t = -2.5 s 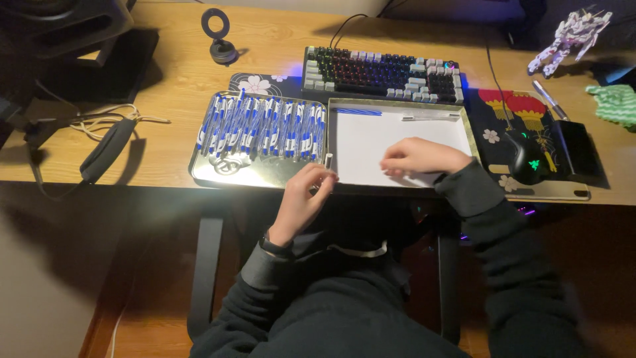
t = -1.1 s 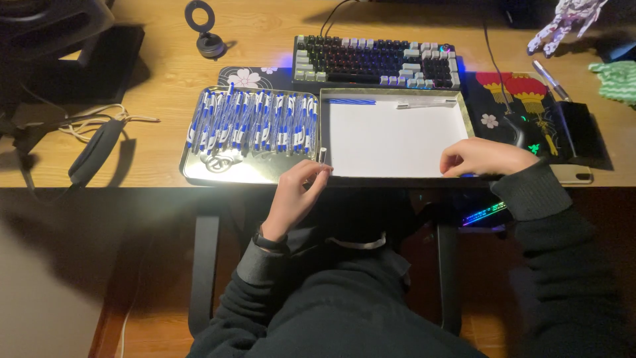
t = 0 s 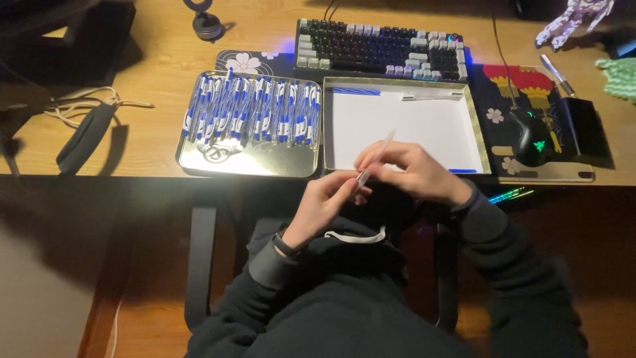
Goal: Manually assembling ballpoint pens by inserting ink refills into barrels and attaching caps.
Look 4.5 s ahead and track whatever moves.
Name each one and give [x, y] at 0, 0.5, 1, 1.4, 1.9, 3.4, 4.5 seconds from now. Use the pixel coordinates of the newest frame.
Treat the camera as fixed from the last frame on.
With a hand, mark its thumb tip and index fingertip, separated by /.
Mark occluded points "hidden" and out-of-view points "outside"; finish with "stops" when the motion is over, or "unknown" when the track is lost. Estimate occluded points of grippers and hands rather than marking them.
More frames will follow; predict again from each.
clear pen barrel: [376, 159] [424, 98] [426, 105] [426, 106] [435, 113] stops
clear pen barrel: hidden hidden hidden hidden hidden [218, 137] [346, 189]
blue ink refill: hidden hidden hidden hidden hidden [441, 144] [391, 203]
left hand: [361, 183]/[371, 176] [370, 224]/[366, 222] [340, 196]/[338, 199] [340, 195]/[340, 196] [360, 230]/[351, 223] [225, 144]/[222, 132] [341, 177]/[339, 163]
right hand: [368, 170]/[358, 166] [427, 108]/[436, 109] [429, 107]/[428, 105] [436, 110]/[437, 104] [363, 110]/[363, 105] [411, 162]/[416, 159] [354, 192]/[361, 193]

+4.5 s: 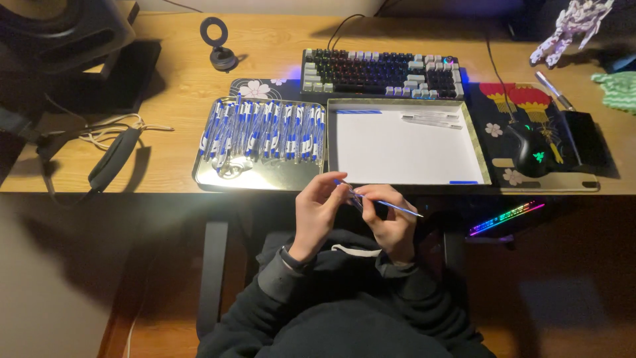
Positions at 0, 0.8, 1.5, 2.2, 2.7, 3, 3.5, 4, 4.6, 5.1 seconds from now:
clear pen barrel: [351, 195] [341, 179] [355, 197] [367, 201] [373, 196] [367, 191] [365, 189] [368, 193] [359, 192] [402, 190]
blue ink refill: [394, 206] [379, 207] [413, 181] [465, 183] [502, 184] [474, 175] [473, 174] [478, 175] [470, 180] [462, 185]
blue pen plunger cap: [340, 182] [333, 175] [351, 177] [375, 197] [464, 171] [459, 168] [454, 182] [458, 181] [460, 179] [462, 176]
left hand: [346, 184]/[344, 172] [346, 183]/[342, 166] [359, 194]/[359, 186] [372, 207]/[372, 197] [371, 207]/[378, 197] [366, 201]/[375, 190] [363, 200]/[371, 189] [367, 203]/[370, 192] [360, 199]/[361, 182] [367, 201]/[371, 196]
right hand: [358, 197]/[365, 197] [356, 190]/[351, 185] [397, 181]/[377, 179] [369, 200]/[369, 195] [475, 165]/[470, 163] [458, 171]/[458, 168] [459, 180]/[457, 182] [468, 174]/[464, 184] [444, 184]/[434, 188] [411, 188]/[412, 175]

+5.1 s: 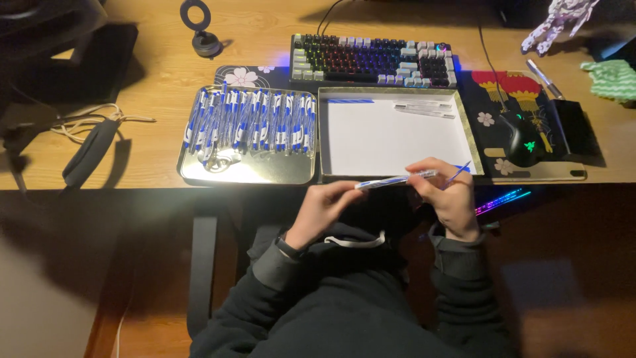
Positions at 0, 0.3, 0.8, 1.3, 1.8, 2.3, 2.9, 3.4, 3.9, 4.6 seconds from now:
clear pen barrel: [397, 180] [370, 167] [441, 84] [417, 97] [423, 105] [422, 106] [427, 104] stops
blue ink refill: [457, 174] [406, 175] [426, 130] [440, 97] [425, 90] [432, 92] [397, 125] [367, 138] [345, 148] [360, 130]
blue ink refill: hidden hidden [374, 175] [373, 173] [375, 171] [374, 170] [362, 162] [378, 181] [374, 174] [342, 150]
left hand: [362, 192]/[365, 186] [374, 200]/[379, 197] [367, 195]/[374, 196] [367, 195]/[373, 194] [369, 194]/[374, 193] [368, 193]/[374, 193] [362, 185]/[370, 187] [371, 200]/[376, 197] [368, 197]/[373, 195] [348, 176]/[355, 176]
right hand: [406, 178]/[407, 165] [365, 179]/[368, 176] [438, 90]/[438, 90] [430, 110]/[431, 108] [430, 99]/[429, 95] [441, 97]/[435, 94] [373, 139]/[363, 132] [354, 138]/[348, 132] [339, 171]/[334, 162] [347, 141]/[333, 143]

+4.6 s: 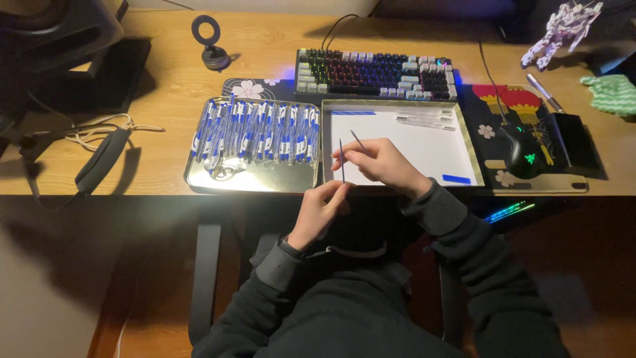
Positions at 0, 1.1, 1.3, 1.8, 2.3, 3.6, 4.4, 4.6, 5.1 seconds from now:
blue ink refill: [360, 143] [445, 150] [436, 146] [347, 115] [335, 111] hidden hidden hidden [565, 211]
blue ink refill: [342, 162] [443, 165] [431, 158] [350, 123] [337, 118] [358, 114] stops
right hand: [347, 153]/[333, 155] [436, 168]/[438, 164] [429, 162]/[429, 158] [355, 122]/[357, 122] [341, 117]/[342, 114] outside/[620, 298] unknown

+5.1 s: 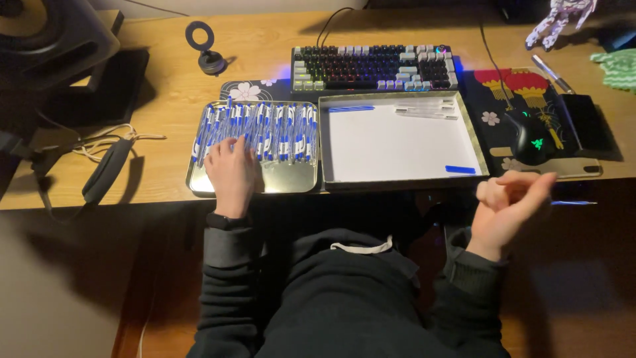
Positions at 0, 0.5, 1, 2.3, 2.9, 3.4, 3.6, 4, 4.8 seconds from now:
clear pen barrel: hidden [230, 156] [337, 186] [337, 180] [350, 199] [359, 196] [361, 198] [373, 209] [353, 191]
blue ink refill: [566, 203] [471, 196] [374, 220] [376, 215] [397, 196] [390, 185] [402, 193] [431, 199] [430, 187]
blue pen plunger cap: hidden hidden [324, 179] [325, 176] [340, 189] [362, 194] [366, 196] [381, 207] [398, 186]
left hand: [249, 151]/[243, 141] [239, 156]/[227, 140] [338, 185]/[332, 167] [345, 187]/[339, 170] [351, 198]/[352, 187] [363, 205]/[359, 194] [365, 207]/[363, 195] [372, 216]/[377, 208] [357, 202]/[356, 185]
right hand: [548, 182]/[504, 195] [483, 172]/[437, 179] [352, 205]/[347, 191] [348, 195]/[343, 191] [363, 190]/[353, 193] [374, 186]/[363, 189] [366, 192]/[365, 187] [394, 192]/[386, 192] [409, 180]/[398, 177]

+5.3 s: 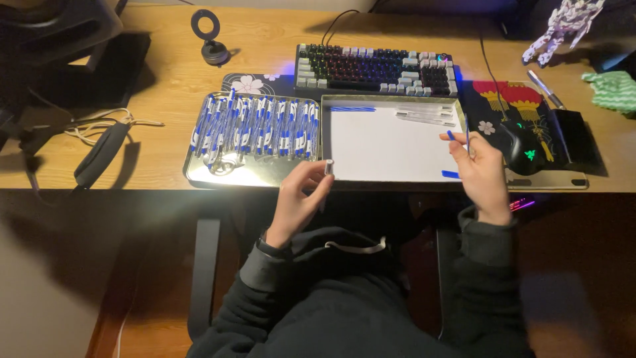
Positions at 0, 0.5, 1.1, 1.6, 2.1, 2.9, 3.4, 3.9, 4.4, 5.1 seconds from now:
clear pen barrel: [327, 174] [326, 176] [326, 175] [325, 177] [352, 188] [375, 168] [422, 110] [453, 95] [421, 112] [422, 118]
blue ink refill: [468, 142] [450, 156] [454, 153] [452, 150] [385, 190] [424, 149] [461, 111] [495, 84] [435, 99] [384, 156]
blue ink refill: hidden hidden hidden hidden hidden [365, 181] [369, 178] [354, 164] [347, 155] [347, 154]
blue pen plunger cap: [451, 136] [447, 164] [453, 163] [449, 174] [449, 174] [449, 174] [449, 174] [449, 174] [449, 174] hidden
left hand: [333, 179]/[332, 162] [330, 176]/[328, 160] [329, 177]/[329, 164] [328, 177]/[329, 161] [334, 177]/[331, 166] [366, 199]/[374, 197] [367, 203]/[375, 200] [360, 195]/[367, 193] [356, 188]/[364, 188] [355, 187]/[362, 187]
right hand: [450, 142]/[443, 137] [451, 167]/[448, 165] [454, 169]/[455, 167] [444, 162]/[450, 164] [375, 201]/[365, 188] [373, 170]/[372, 162] [420, 123]/[417, 119] [465, 91]/[453, 88] [432, 115]/[432, 110] [382, 176]/[375, 165]

